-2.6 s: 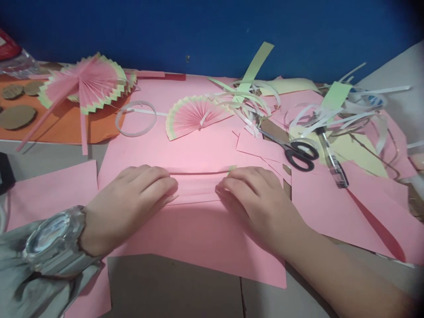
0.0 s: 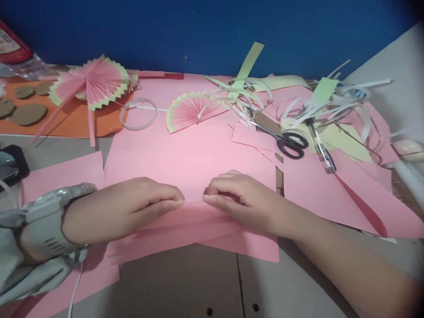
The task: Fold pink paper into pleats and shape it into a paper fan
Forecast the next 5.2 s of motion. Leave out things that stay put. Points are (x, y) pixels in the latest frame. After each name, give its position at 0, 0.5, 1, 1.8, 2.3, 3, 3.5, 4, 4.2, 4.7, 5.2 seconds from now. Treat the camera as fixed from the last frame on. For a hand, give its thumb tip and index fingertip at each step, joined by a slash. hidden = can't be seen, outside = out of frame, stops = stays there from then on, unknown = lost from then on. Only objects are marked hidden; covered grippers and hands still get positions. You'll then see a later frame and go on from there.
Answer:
pink pleated paper sheet: (185, 221) (181, 222) (172, 242) (179, 237) (197, 213) (197, 183) (196, 183) (195, 178) (189, 187) (194, 198) (196, 201)
left hand: (177, 202)/(175, 216) (173, 197)/(164, 209) (189, 214)/(186, 226) (185, 212)/(195, 220) (182, 205)/(186, 210) (169, 176)/(166, 182) (167, 174)/(166, 182) (155, 157)/(160, 163) (169, 168)/(169, 151) (184, 184)/(184, 189) (183, 190)/(188, 191)
right hand: (205, 197)/(215, 208) (209, 190)/(212, 202) (209, 187)/(207, 205) (212, 190)/(223, 204) (234, 171)/(247, 186) (234, 157)/(243, 173) (234, 156)/(242, 171) (233, 154)/(242, 169) (226, 160)/(235, 174) (213, 184)/(209, 187) (208, 189)/(206, 193)

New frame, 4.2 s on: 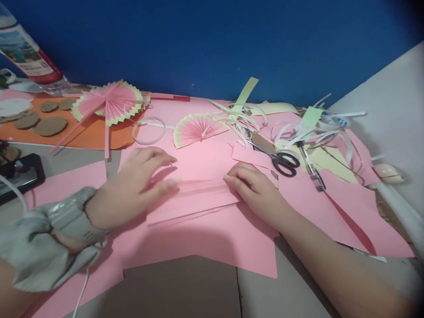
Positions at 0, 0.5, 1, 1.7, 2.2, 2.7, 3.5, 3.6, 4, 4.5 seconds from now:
pink pleated paper sheet: (193, 199) (197, 210) (198, 213) (197, 204) (198, 194) (196, 188) (195, 187) (195, 186) (195, 188) (196, 191)
left hand: (177, 181)/(176, 165) (188, 196)/(188, 201) (188, 201)/(192, 203) (172, 190)/(174, 189) (163, 179)/(168, 181) (161, 179)/(167, 175) (157, 174)/(165, 171) (157, 171)/(165, 170) (156, 175)/(163, 176) (166, 178)/(164, 179)
right hand: (227, 175)/(235, 189) (216, 197)/(211, 199) (211, 202)/(208, 205) (221, 197)/(216, 201) (231, 183)/(232, 187) (231, 185)/(223, 186) (235, 185)/(223, 186) (235, 185)/(224, 185) (239, 185)/(232, 191) (240, 193)/(232, 200)

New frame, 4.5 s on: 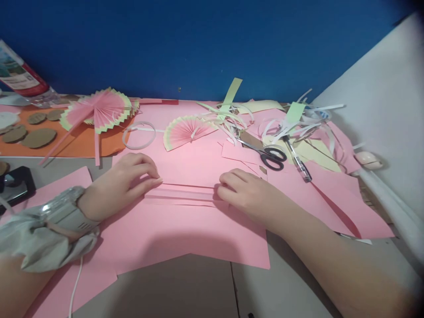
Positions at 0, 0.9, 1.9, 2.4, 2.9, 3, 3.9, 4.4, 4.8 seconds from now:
pink pleated paper sheet: (188, 192) (192, 184) (195, 183) (192, 189) stops
left hand: (159, 181)/(157, 182) (161, 179)/(161, 179) (167, 190)/(175, 189) (175, 200)/(183, 198) (175, 202)/(166, 202) (172, 201)/(166, 202) (171, 197)/(166, 200) (167, 194)/(164, 199) (167, 192)/(161, 201)
right hand: (231, 191)/(225, 198) (226, 179)/(225, 181) (223, 189)/(217, 191) (207, 198)/(204, 201) (209, 198)/(209, 202) (212, 199)/(209, 204) (211, 196)/(215, 200) (215, 195)/(220, 201) (222, 195)/(220, 201)

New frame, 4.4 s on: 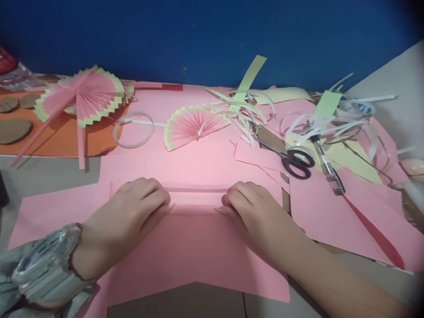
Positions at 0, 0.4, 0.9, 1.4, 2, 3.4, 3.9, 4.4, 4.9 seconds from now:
pink pleated paper sheet: (195, 199) (194, 198) (195, 198) (195, 198) (194, 199) (196, 233) (195, 237) (194, 229) (192, 220)
left hand: (167, 205)/(164, 210) (167, 203)/(159, 213) (168, 204)/(165, 203) (163, 203)/(166, 202) (161, 206)/(173, 209) (188, 232)/(185, 232) (193, 239)/(188, 242) (177, 220)/(168, 225) (166, 207)/(159, 213)
right hand: (224, 206)/(229, 212) (232, 206)/(229, 212) (227, 204)/(228, 211) (224, 206)/(226, 210) (232, 213)/(223, 215) (200, 234)/(209, 230) (197, 237)/(207, 235) (215, 216)/(225, 221) (223, 206)/(233, 213)

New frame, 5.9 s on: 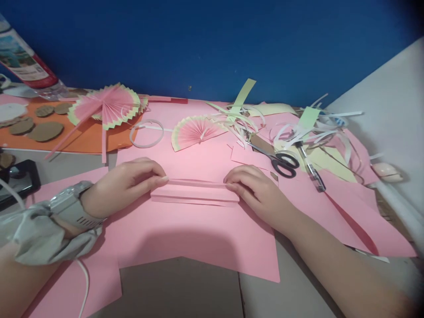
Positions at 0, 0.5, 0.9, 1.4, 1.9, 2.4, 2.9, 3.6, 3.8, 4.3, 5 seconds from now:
pink pleated paper sheet: (195, 191) (197, 198) (197, 200) (196, 196) (196, 193) (196, 195) (194, 191) (195, 194) (197, 195) (197, 190) (199, 184)
left hand: (166, 181)/(161, 185) (167, 189)/(175, 188) (164, 192)/(176, 190) (163, 188)/(172, 185) (163, 186)/(171, 182) (164, 184)/(170, 183) (161, 184)/(169, 183) (170, 180)/(163, 179) (169, 186)/(173, 181) (171, 184)/(174, 177) (172, 190)/(175, 184)
right hand: (230, 185)/(229, 190) (227, 193)/(223, 195) (228, 196)/(220, 198) (229, 194)/(224, 192) (224, 193)/(225, 191) (229, 191)/(227, 193) (236, 190)/(229, 191) (226, 188)/(228, 190) (225, 191)/(228, 190) (226, 191)/(227, 192) (232, 192)/(225, 192)

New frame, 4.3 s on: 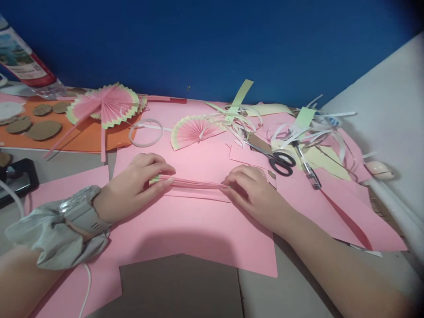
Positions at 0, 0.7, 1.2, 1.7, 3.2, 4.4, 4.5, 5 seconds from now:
pink pleated paper sheet: (195, 187) (198, 182) (198, 188) (197, 199) (196, 193) (198, 206) (197, 213) (196, 216)
left hand: (170, 182)/(173, 174) (172, 188)/(174, 182) (176, 195)/(183, 192) (188, 203)/(182, 202) (173, 193)/(178, 194) (186, 210)/(181, 211) (187, 214)/(183, 216) (193, 216)/(181, 216)
right hand: (225, 188)/(226, 189) (230, 189)/(223, 189) (223, 195)/(216, 194) (215, 203)/(214, 205) (221, 204)/(212, 201) (210, 207)/(219, 203) (208, 209)/(216, 207) (200, 219)/(212, 212)

